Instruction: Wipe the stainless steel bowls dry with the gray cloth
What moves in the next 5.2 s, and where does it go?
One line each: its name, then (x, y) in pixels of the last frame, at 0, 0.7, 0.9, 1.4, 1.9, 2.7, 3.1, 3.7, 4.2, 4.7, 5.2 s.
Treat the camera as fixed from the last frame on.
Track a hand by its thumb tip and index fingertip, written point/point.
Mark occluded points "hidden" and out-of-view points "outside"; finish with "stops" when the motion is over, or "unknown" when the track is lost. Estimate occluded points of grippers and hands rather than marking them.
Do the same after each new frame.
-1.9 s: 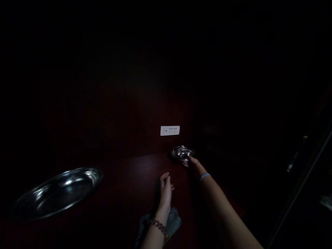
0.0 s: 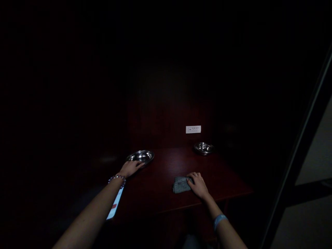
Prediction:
wide stainless steel bowl: (140, 158) (141, 159) (140, 159) (141, 159) (174, 153) (176, 172) stops
gray cloth: (182, 184) (182, 184) (182, 184) (182, 184) (190, 177) (199, 174) stops
left hand: (144, 165)/(143, 166) (142, 165)/(141, 165) (142, 161)/(142, 161) (143, 158)/(143, 159) (176, 165)/(175, 167) (177, 184)/(177, 187) (177, 189)/(178, 187) (165, 177)/(159, 169) (168, 179)/(164, 167) (169, 179)/(167, 168) (168, 179)/(167, 167)
right hand: (187, 180)/(185, 178) (188, 179)/(186, 177) (188, 179)/(186, 177) (188, 179)/(186, 178) (198, 179)/(194, 173) (207, 177)/(204, 170) (207, 177)/(204, 171) (205, 176)/(204, 174) (198, 180)/(203, 173) stops

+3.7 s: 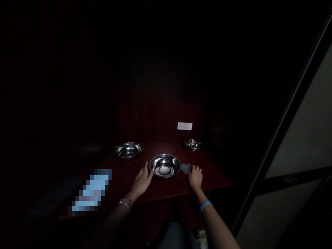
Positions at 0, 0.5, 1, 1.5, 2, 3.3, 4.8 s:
left hand: (153, 170)/(147, 162) (156, 171)/(153, 160) (157, 171)/(156, 161) (157, 172)/(156, 160) (156, 171)/(157, 159) stops
right hand: (192, 171)/(191, 169) (185, 174)/(190, 168) stops

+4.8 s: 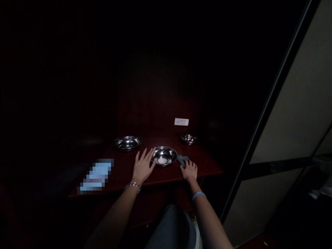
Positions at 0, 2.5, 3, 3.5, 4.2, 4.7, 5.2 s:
wide stainless steel bowl: (163, 156) (163, 155) (164, 149) (164, 150) (163, 149) (169, 151) (170, 150)
left hand: (156, 161)/(156, 149) (153, 162)/(153, 161) unknown

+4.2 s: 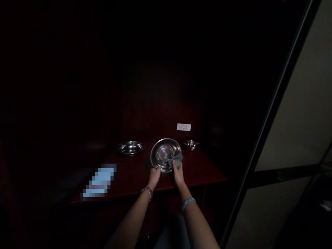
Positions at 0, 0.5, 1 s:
wide stainless steel bowl: (166, 155) (172, 156) (173, 156)
left hand: (162, 165)/(164, 164) (173, 169)/(171, 164) (169, 165)/(166, 163)

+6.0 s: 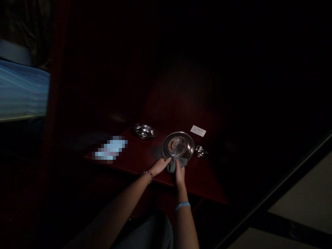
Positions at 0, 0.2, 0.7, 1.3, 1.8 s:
left hand: (173, 158)/(173, 159) (170, 155)/(171, 158) (171, 156)/(171, 153) (166, 152)/(166, 149) (168, 152)/(168, 149)

